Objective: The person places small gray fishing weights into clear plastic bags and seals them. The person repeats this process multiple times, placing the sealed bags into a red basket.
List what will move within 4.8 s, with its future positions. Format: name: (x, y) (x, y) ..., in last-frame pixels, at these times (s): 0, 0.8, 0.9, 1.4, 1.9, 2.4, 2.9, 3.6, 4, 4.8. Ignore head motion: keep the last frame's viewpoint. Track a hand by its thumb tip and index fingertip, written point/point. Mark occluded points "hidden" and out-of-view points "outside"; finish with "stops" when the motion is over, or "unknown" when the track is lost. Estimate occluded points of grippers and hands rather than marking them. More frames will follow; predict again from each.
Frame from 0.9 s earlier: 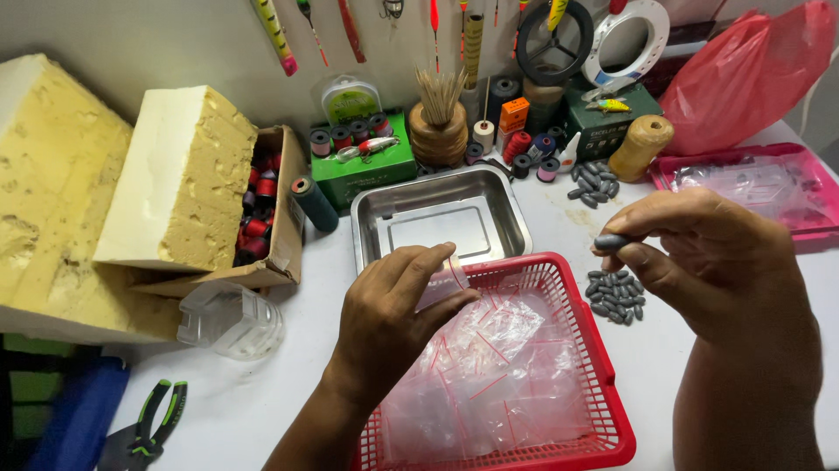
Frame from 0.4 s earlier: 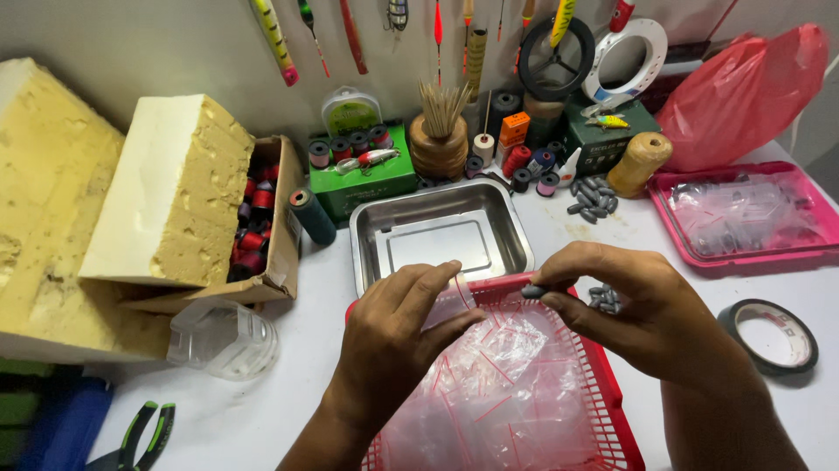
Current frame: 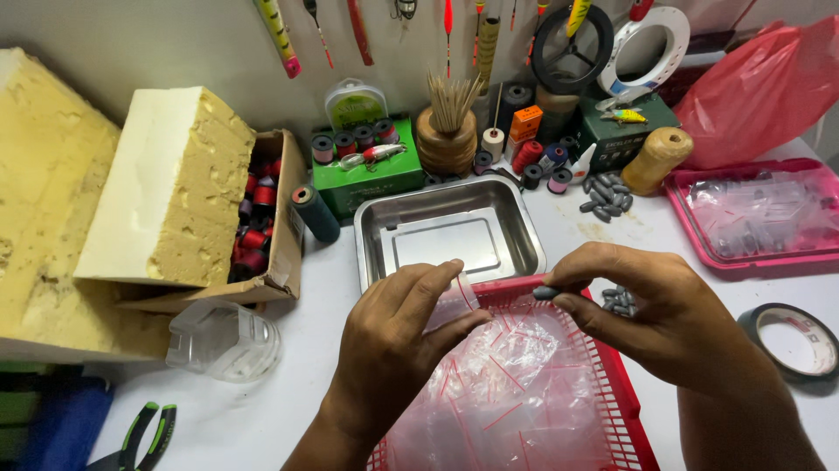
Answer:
small clear zip bag: (452, 302) (450, 297) (450, 297) (464, 304) (472, 314) (476, 319) (480, 318) (492, 321) (482, 312) (486, 304)
gray oval fishing weight: (545, 292) (567, 282) (570, 281) (498, 297) (485, 321) (476, 323) (479, 328) (489, 334) (490, 330) (491, 323)
left hand: (487, 314)/(457, 268) (487, 311)/(455, 264) (484, 312)/(455, 262) (497, 322)/(469, 273) (501, 326)/(478, 282) (506, 340)/(493, 287) (498, 344)/(499, 308) (503, 346)/(503, 336) (498, 338)/(492, 317) (483, 328)/(484, 321)
right hand: (560, 305)/(548, 286) (583, 300)/(575, 276) (586, 298)/(576, 273) (506, 312)/(492, 290) (499, 325)/(485, 319) (484, 337)/(482, 342) (505, 334)/(487, 323) (520, 329)/(502, 318) (507, 340)/(516, 339) (503, 331)/(494, 319)

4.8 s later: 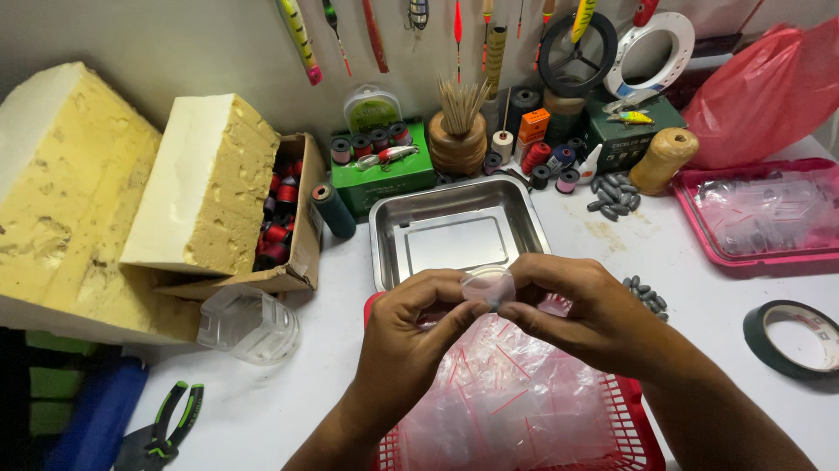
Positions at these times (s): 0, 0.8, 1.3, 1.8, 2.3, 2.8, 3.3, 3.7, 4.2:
small clear zip bag: (488, 287) (486, 286) (496, 283) (488, 266) (481, 278) (478, 276) (477, 272) (474, 271) (477, 277)
gray oval fishing weight: (493, 304) (496, 298) (496, 291) (496, 285) (491, 297) (485, 294) (479, 292) (475, 290) hidden
left hand: (484, 306)/(486, 301) (495, 303)/(491, 290) (495, 299)/(499, 294) (485, 286)/(487, 279) (483, 296)/(485, 287) (482, 298)/(481, 293) (475, 291)/(478, 294) (464, 290)/(472, 284) (476, 297)/(478, 289)
right hand: (503, 312)/(496, 301) (502, 297)/(504, 300) (502, 303)/(525, 306) (505, 277)/(505, 289) (507, 299)/(492, 300) (492, 298)/(492, 303) (485, 295)/(482, 296) (487, 288)/(482, 288) (484, 290)/(481, 287)

